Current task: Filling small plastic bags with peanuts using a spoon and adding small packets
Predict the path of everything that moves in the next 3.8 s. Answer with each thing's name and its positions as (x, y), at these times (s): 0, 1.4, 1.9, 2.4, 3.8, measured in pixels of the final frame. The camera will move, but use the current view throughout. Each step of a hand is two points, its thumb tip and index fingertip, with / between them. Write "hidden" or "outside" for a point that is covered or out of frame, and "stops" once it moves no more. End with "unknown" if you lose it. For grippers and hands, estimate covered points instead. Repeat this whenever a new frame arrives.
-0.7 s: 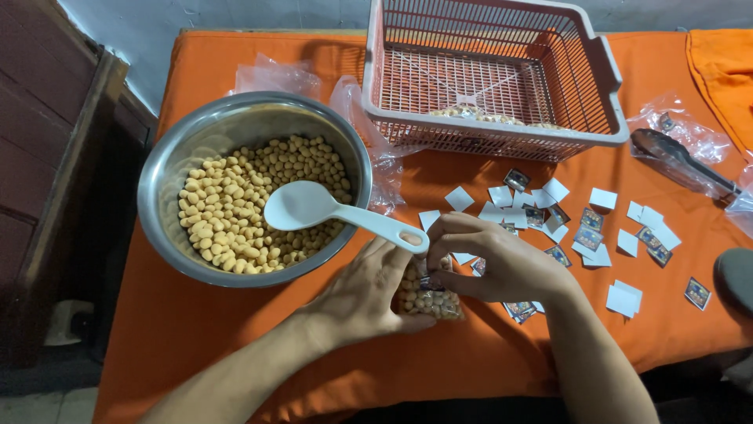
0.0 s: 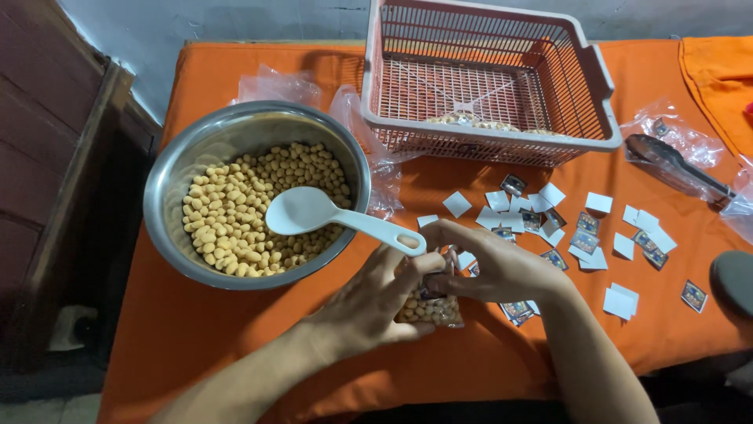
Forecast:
small clear plastic bag of peanuts: (428, 299) (398, 109) (404, 100) (408, 88) (475, 119)
left hand: (433, 331)/(443, 263) (440, 331)/(452, 302) (439, 332)/(455, 304) (442, 333)/(456, 305) (439, 345)/(458, 309)
right hand: (430, 285)/(417, 254) (395, 104)/(388, 103) (415, 109)/(402, 88) (425, 95)/(414, 74) (480, 98)/(474, 98)

